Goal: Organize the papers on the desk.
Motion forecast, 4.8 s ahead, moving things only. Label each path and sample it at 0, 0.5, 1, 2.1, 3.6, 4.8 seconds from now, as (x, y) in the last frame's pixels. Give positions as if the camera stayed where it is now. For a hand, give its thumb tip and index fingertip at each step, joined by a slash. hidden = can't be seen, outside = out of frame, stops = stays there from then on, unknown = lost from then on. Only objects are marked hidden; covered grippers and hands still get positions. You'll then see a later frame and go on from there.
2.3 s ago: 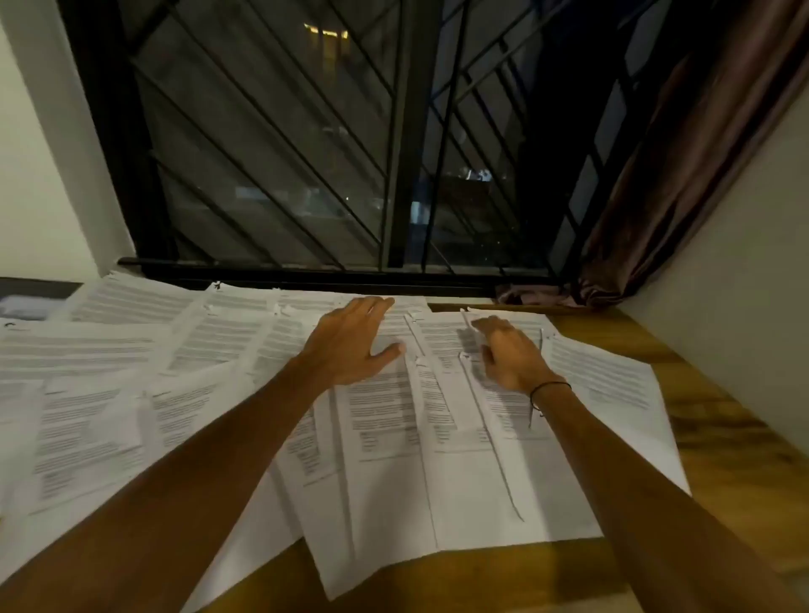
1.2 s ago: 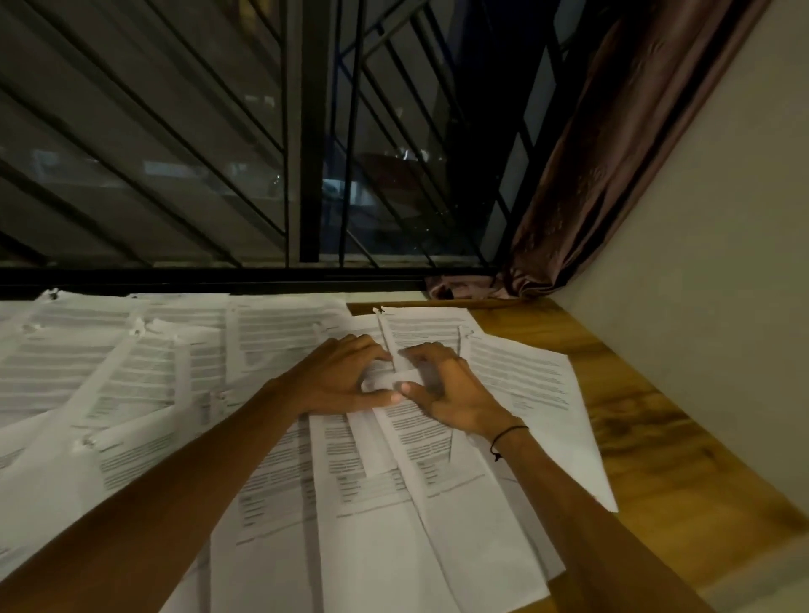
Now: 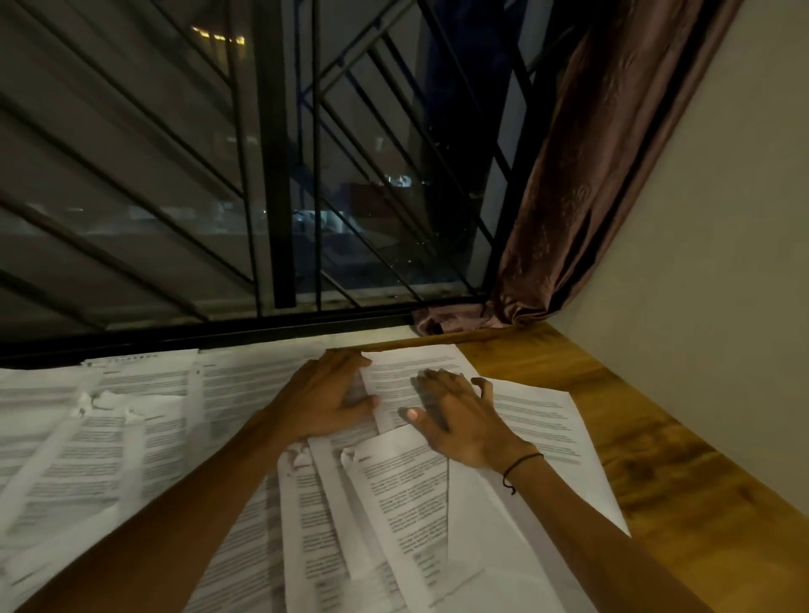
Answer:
printed paper stack (top sheet): (247, 556) (247, 556) (247, 556) (247, 556) (247, 556) (325, 480)
left hand: (379, 399)/(371, 356) (328, 393)/(321, 355) (287, 399)/(283, 361) (162, 409)/(162, 365) (286, 452)/(279, 422) (279, 360)/(277, 354)
right hand: (411, 405)/(417, 375) (375, 412)/(379, 376) (346, 422)/(344, 384) (215, 437)/(224, 396) (349, 470)/(345, 412) (412, 435)/(422, 386)

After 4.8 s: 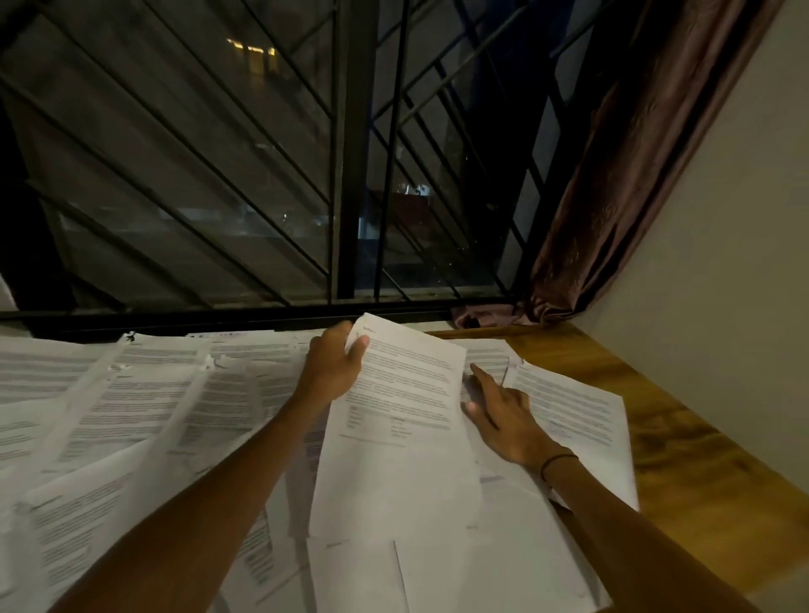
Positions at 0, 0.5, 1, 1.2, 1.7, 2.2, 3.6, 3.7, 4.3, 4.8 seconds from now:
printed paper stack (top sheet): (398, 427) (329, 428) (205, 476) (134, 499) (47, 522) outside outside outside outside outside
printed sheet with dark torn corner: (164, 350) (164, 350) (164, 350) (164, 350) (164, 350) (164, 350) (147, 381) (144, 374) hidden hidden
left hand: (364, 333)/(358, 330) (279, 332)/(280, 334) (164, 378)/(169, 371) (89, 399)/(95, 383) outside/(1, 398) outside outside outside outside outside
right hand: (465, 398)/(471, 362) (383, 389)/(393, 353) (306, 373)/(311, 380) (283, 416)/(293, 400) (213, 402)/(214, 365) (197, 386)/(198, 357) (120, 323)/(129, 319) (81, 313)/(86, 309) (8, 249)/(16, 232) (19, 230)/(35, 200)

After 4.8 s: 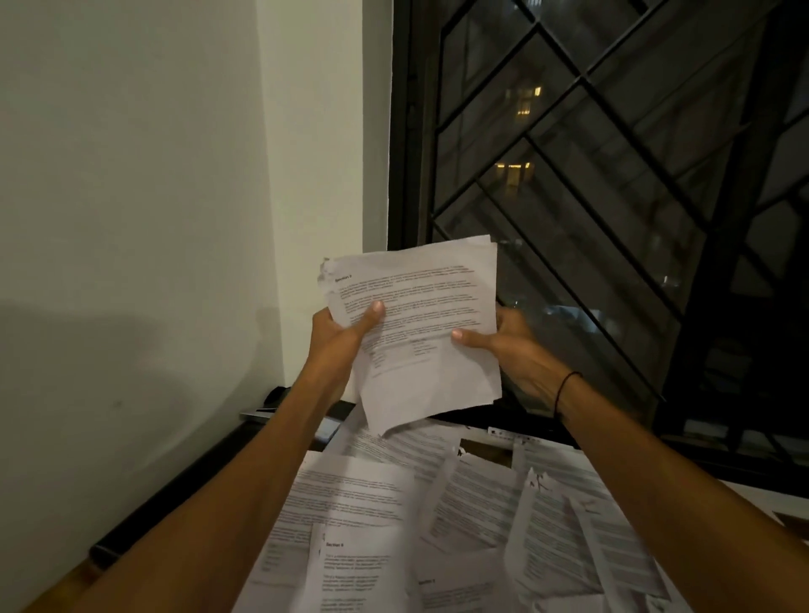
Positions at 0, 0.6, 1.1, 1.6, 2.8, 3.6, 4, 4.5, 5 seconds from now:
printed paper stack (top sheet): (420, 331) (451, 386) (352, 451) (359, 465) (417, 398) (424, 389) (383, 390) (293, 479) (214, 488)
left hand: (382, 308)/(375, 295) (423, 382)/(417, 375) (329, 418)/(331, 414) (340, 430)/(343, 422) (388, 377)/(379, 361) (397, 368)/(396, 367) (348, 368)/(355, 360) (270, 447)/(280, 434) (175, 461)/(189, 454)
right hand: (453, 340)/(456, 314) (475, 405)/(478, 392) (496, 469)/(491, 449) (491, 495)/(493, 463) (469, 377)/(466, 363) (453, 385)/(454, 368) (420, 388)/(415, 366) (395, 464)/(397, 462) (369, 519)/(385, 456)

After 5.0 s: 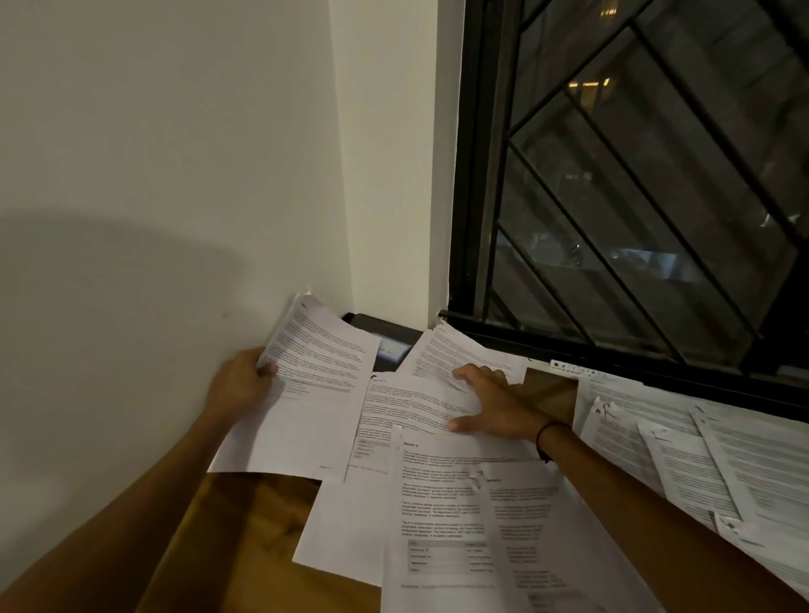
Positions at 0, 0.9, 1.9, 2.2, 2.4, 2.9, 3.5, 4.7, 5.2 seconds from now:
printed paper stack (top sheet): (303, 392) (318, 370) (354, 360) (362, 358) (360, 361) (360, 362) (361, 361) (446, 366) (474, 304)
printed white sheet: (439, 525) (439, 525) (439, 525) (439, 525) (439, 525) (439, 525) (439, 525) (551, 378) (604, 251)
left hand: (272, 367)/(281, 362) (283, 352)/(289, 346) (318, 333)/(326, 330) (327, 332)/(334, 330) (325, 334)/(331, 331) (326, 337)/(332, 335) (327, 337)/(333, 330) (418, 339)/(408, 325) (447, 294)/(424, 278)
right hand: (440, 426)/(452, 376) (444, 412)/(453, 376) (450, 396)/(455, 367) (451, 390)/(458, 362) (449, 419)/(451, 379) (478, 480)/(462, 395) (483, 456)/(480, 424) (559, 280)/(522, 295) (511, 305)/(510, 286)

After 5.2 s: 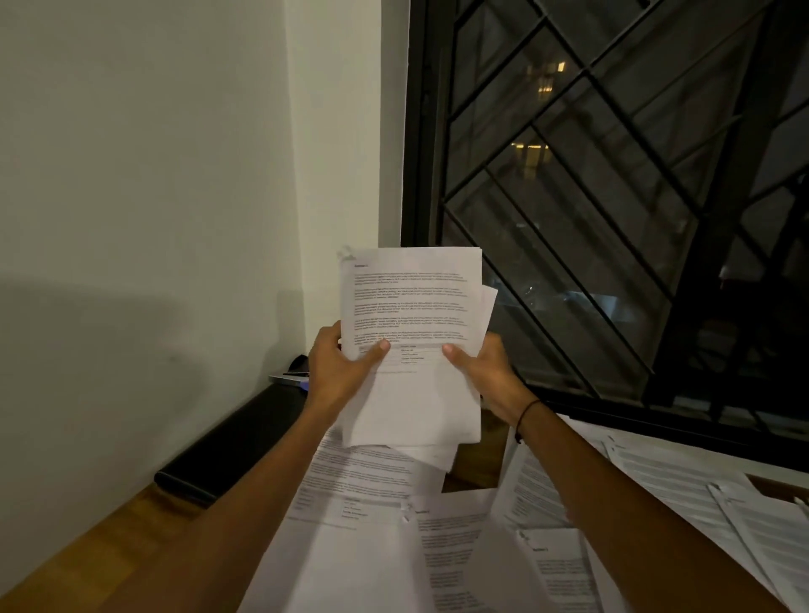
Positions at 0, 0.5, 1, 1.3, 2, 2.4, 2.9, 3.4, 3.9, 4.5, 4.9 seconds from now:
printed paper stack (top sheet): (411, 348) (440, 366) (454, 375) (457, 375) (445, 367) (463, 378) (465, 395) (471, 409) (475, 419) (471, 467) (472, 480)
left hand: (386, 339)/(366, 324) (411, 357)/(401, 335) (429, 364)/(418, 351) (435, 367)/(422, 355) (419, 344)/(389, 312) (419, 341)/(418, 344) (402, 363)/(399, 360) (416, 400)/(408, 396) (398, 389)/(404, 379) (378, 411)/(389, 408) (382, 422)/(391, 417)
right hand: (443, 348)/(443, 331) (457, 354)/(462, 333) (475, 358)/(481, 345) (479, 368)/(483, 358) (497, 355)/(490, 361) (501, 345)/(510, 342) (525, 391)/(527, 367) (519, 417)/(533, 405) (532, 416)/(542, 398) (525, 456)/(518, 436) (518, 433)/(524, 420)

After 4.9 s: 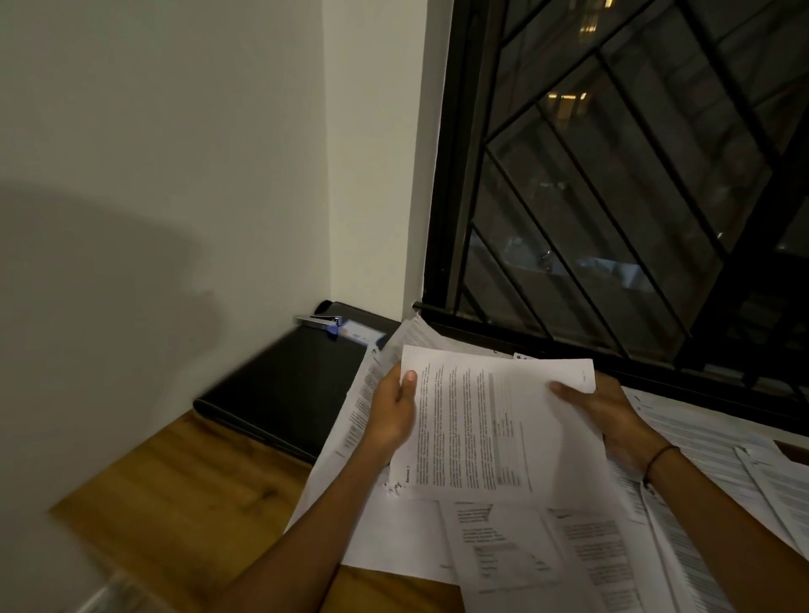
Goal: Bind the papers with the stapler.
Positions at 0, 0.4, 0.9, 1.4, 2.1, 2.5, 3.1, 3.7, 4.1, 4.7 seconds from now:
printed paper stack (top sheet): (499, 427) (494, 430) (475, 439) (452, 437) (458, 431) (475, 427) stops
blue and silver stapler: (320, 324) (320, 324) (320, 324) (312, 318) (372, 291) (394, 317) (403, 332) stops
left hand: (413, 367)/(420, 363) (414, 368)/(426, 373) (406, 372)/(416, 374) (387, 370)/(396, 377) (386, 370)/(400, 375) (391, 368)/(402, 379) (396, 369)/(404, 374) (398, 369)/(403, 367) stops
right hand: (549, 386)/(554, 374) (474, 303)/(479, 297) (353, 326)/(354, 311) (318, 328)/(326, 312) (373, 292)/(371, 287) (394, 320)/(390, 313) (404, 334)/(397, 329) (405, 331)/(400, 331) (404, 331)/(398, 329) (400, 326)/(399, 320)

